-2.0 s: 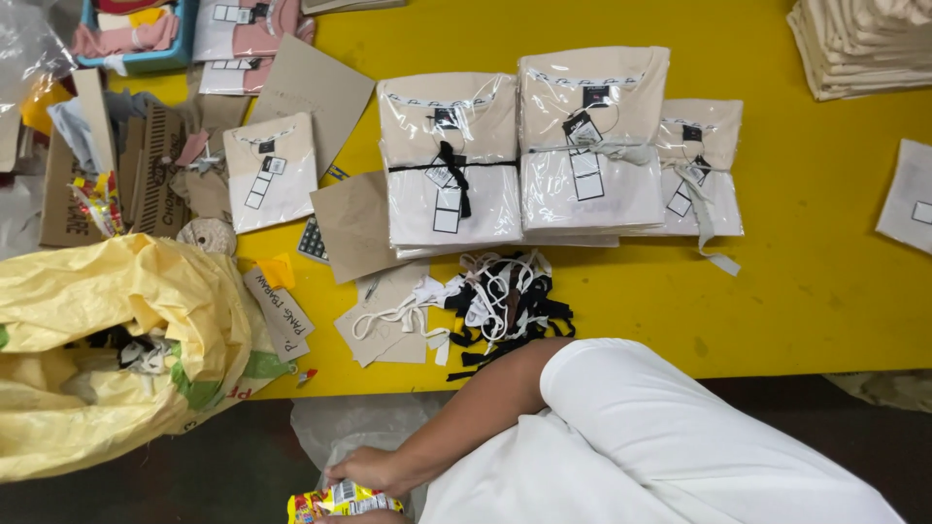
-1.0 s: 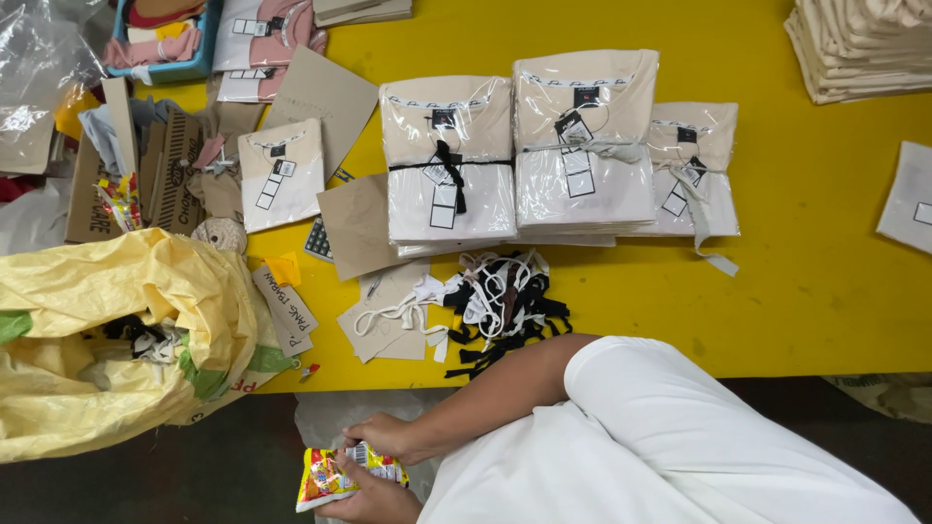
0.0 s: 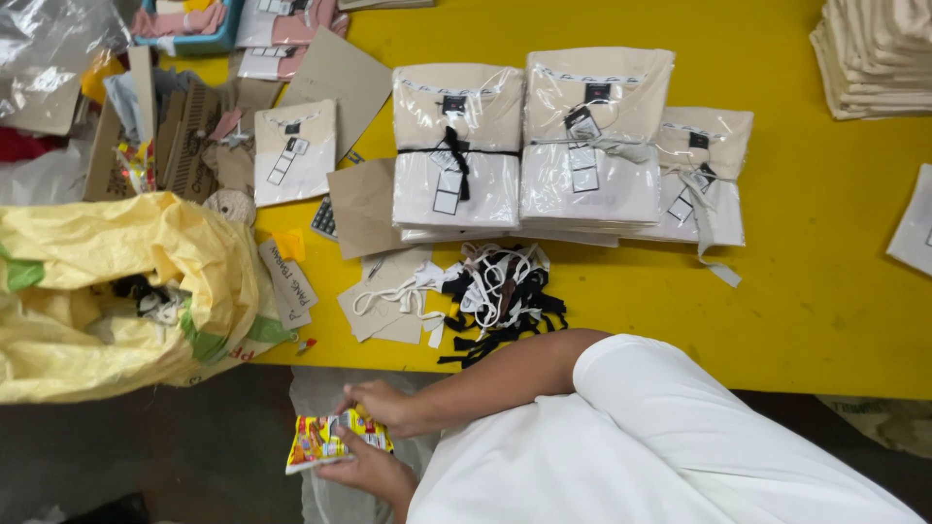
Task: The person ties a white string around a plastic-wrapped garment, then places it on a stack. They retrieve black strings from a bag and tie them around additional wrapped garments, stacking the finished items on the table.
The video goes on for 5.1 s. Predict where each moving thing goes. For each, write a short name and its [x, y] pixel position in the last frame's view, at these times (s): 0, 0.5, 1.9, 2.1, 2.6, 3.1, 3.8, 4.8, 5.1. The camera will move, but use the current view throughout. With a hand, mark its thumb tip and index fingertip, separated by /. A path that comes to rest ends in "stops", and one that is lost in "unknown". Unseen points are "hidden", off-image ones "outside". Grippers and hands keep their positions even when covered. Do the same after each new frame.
yellow snack packet: [335, 438] [329, 408] [293, 229] stops
yellow snack pieces: hidden [372, 379] [394, 329] [350, 357] hidden hidden hidden hidden hidden
black fabric string: hidden hidden hidden hidden hidden hidden hidden [530, 259] [586, 285]
left hand: [337, 430]/[323, 444] [314, 410]/[319, 401] [311, 286]/[285, 285] [309, 329]/[284, 331] [355, 326]/[331, 328] [428, 359]/[407, 349] [487, 313]/[482, 301] [566, 241]/[567, 240] [611, 274]/[610, 271]
right hand: [346, 388]/[336, 415] [360, 366]/[346, 390] [383, 317]/[373, 321] [332, 322]/[309, 343] unknown

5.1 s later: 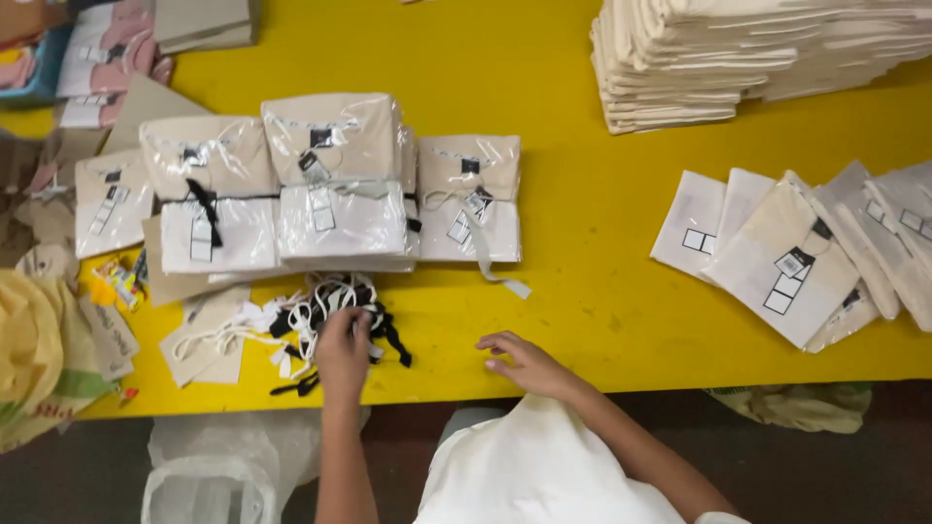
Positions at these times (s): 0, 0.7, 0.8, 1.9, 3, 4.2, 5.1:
black fabric string: [354, 326] [365, 286] [312, 280] [576, 319] [528, 326] stops
plastic-wrapped cream and white shirt: [781, 262] [781, 262] [781, 262] [781, 262] [594, 306] [667, 343] [667, 343]
plastic-wrapped cream and white shirt: [848, 310] [848, 310] [848, 310] [848, 310] [848, 310] [813, 267] [627, 330]
left hand: [363, 316]/[363, 314] [335, 285]/[327, 275] [235, 279]/[234, 276] [448, 307]/[448, 309] [494, 316]/[512, 309] [570, 375]/[563, 319] [545, 326]/[533, 306]
right hand: [488, 364]/[479, 348] [425, 317]/[422, 311] [420, 308]/[420, 306] [717, 330]/[716, 324] [616, 342]/[625, 323] [819, 305]/[865, 341] [644, 267]/[645, 254]

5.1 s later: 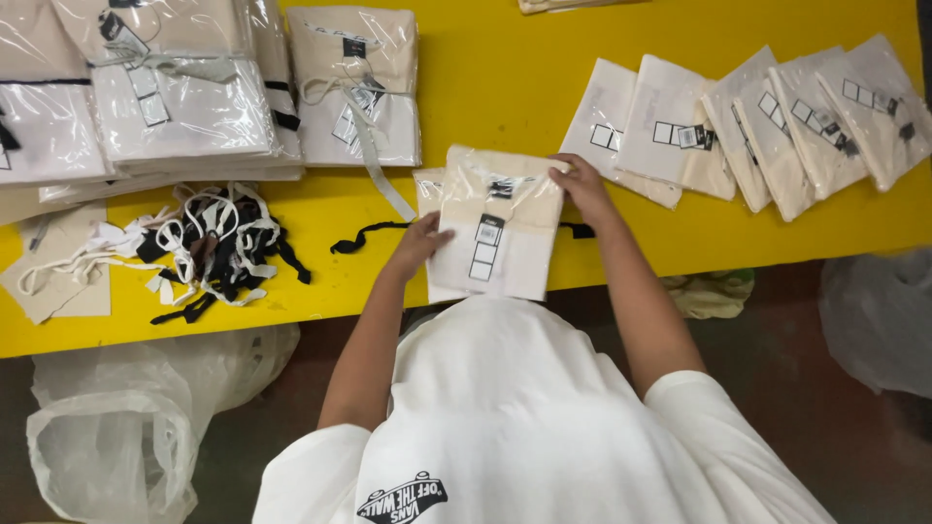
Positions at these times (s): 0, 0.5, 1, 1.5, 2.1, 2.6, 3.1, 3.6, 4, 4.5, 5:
plastic-wrapped cream and white shirt: [498, 223] [456, 229] [447, 230] [447, 230] hidden hidden hidden hidden hidden hidden hidden
plastic-wrapped cream and white shirt: [677, 128] [668, 125] [670, 122] [515, 198] [478, 225] stops
plastic-wrapped cream and white shirt: [600, 119] [600, 119] [600, 119] [600, 119] [600, 119] [626, 119] [592, 106] [486, 216] [478, 228] stops
left hand: [452, 234]/[442, 214] [431, 242]/[422, 230] [420, 243]/[406, 224] [409, 207]/[437, 203] [436, 236]/[418, 214] [438, 240]/[418, 218] [402, 176]/[450, 175] [454, 247]/[446, 223] [430, 231]/[413, 222] [435, 226]/[419, 214] [429, 220]/[420, 212]
right hand: [550, 167]/[553, 153] [630, 160]/[622, 175] [668, 139]/[650, 155] [553, 240]/[550, 213] [599, 186]/[620, 180] [643, 174]/[665, 178] [671, 151]/[670, 126] [542, 168]/[538, 162] [517, 186]/[537, 171] [519, 192]/[536, 180] [510, 199]/[532, 171]

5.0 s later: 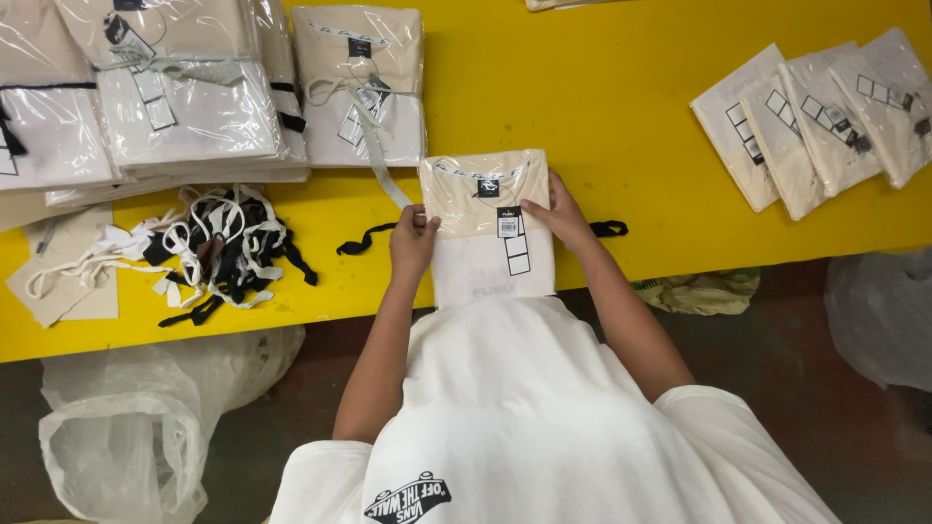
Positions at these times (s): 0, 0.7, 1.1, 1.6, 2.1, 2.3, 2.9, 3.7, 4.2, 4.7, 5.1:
plastic-wrapped cream and white shirt: [488, 227] [561, 91] [574, 73] stops
plastic-wrapped cream and white shirt: [734, 128] [734, 128] [734, 128] [756, 122] [669, 160] [642, 163] [488, 227] [485, 225] [486, 225] [476, 229] [476, 229]
plastic-wrapped cream and white shirt: [779, 138] [779, 138] [779, 138] [779, 138] [779, 138] [779, 138] [779, 138] [779, 138] [767, 143] [770, 138] [560, 218]
left hand: [435, 220]/[426, 212] [432, 216]/[436, 207] [457, 252]/[458, 235] [460, 270]/[454, 237] [488, 271]/[484, 225] [487, 272]/[483, 231] [455, 229]/[435, 215] [446, 226]/[435, 223] [419, 237]/[401, 227] [427, 228]/[414, 219] [446, 190]/[476, 186]
right hand: [518, 199]/[540, 170] [617, 102]/[613, 101] [722, 149]/[721, 159] [756, 155]/[751, 157] [668, 195]/[665, 199] [655, 197]/[643, 193] [529, 215]/[529, 196] [533, 208]/[540, 193] [776, 177]/[746, 192] [767, 165]/[761, 165] [603, 222]/[597, 209]

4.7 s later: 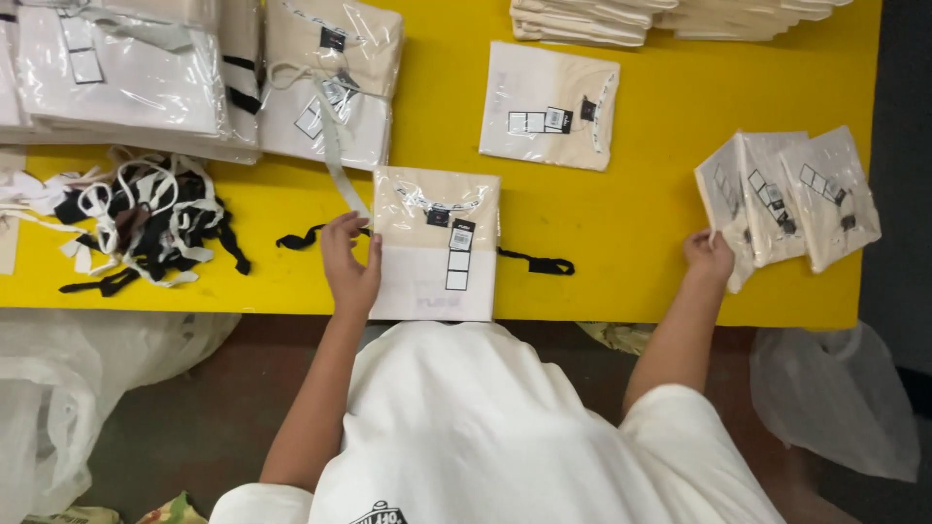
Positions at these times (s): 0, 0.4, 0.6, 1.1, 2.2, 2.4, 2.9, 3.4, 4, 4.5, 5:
plastic-wrapped cream and white shirt: [727, 208] [517, 247] [467, 239] [455, 241] [447, 241] [444, 238] [447, 242] [446, 242] [443, 242] [451, 244] [441, 240]
left hand: [377, 233]/[365, 222] [402, 199]/[437, 199] [423, 219]/[415, 198] [402, 228]/[398, 198] [428, 234]/[380, 204] [419, 234]/[378, 207] [418, 237]/[375, 213] [417, 237]/[378, 214] [415, 238]/[373, 215] [434, 236]/[386, 208] [426, 206]/[382, 218]
right hand: [720, 232]/[715, 231] [559, 257]/[556, 243] [514, 243]/[515, 223] [501, 243]/[503, 220] [477, 253]/[500, 244] [472, 255]/[494, 249] [478, 249]/[493, 242] [463, 253]/[481, 244] [469, 242]/[502, 226] [480, 216]/[507, 220] [472, 204]/[494, 227]

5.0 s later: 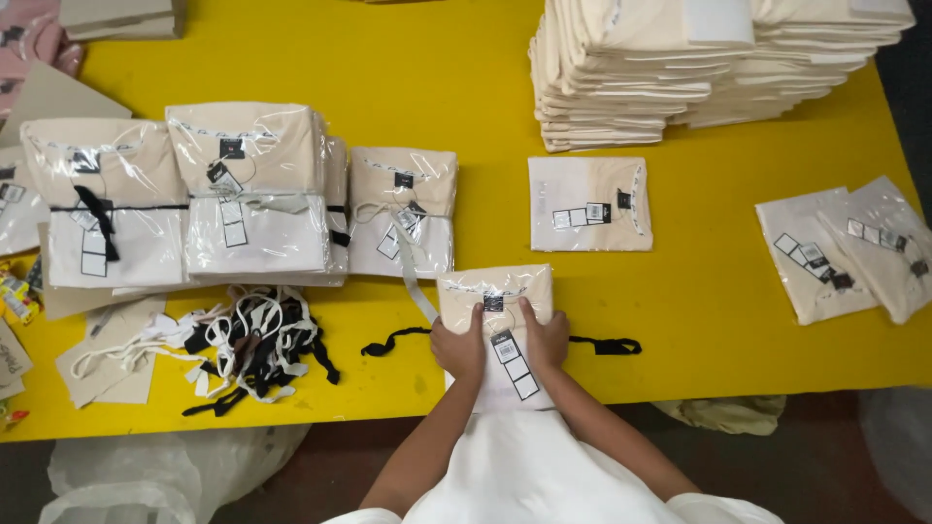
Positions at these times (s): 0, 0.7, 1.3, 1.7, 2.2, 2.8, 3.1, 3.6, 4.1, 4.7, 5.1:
left hand: [481, 305]/[442, 319] [479, 313]/[443, 320] [478, 316]/[443, 322] [479, 317]/[443, 322] [475, 311]/[445, 318] [465, 307]/[445, 316] [460, 303]/[433, 313] [432, 326]/[439, 335] [395, 390]/[416, 389] [436, 398]/[476, 370] [430, 404]/[458, 422]
right hand: [523, 298]/[544, 315] [525, 303]/[544, 316] [524, 306]/[542, 317] [523, 305]/[540, 318] [534, 306]/[544, 306] [530, 300]/[545, 306] [525, 296]/[552, 303] [550, 330]/[553, 336] [566, 287]/[583, 282] [468, 248]/[501, 275] [517, 233]/[507, 232]

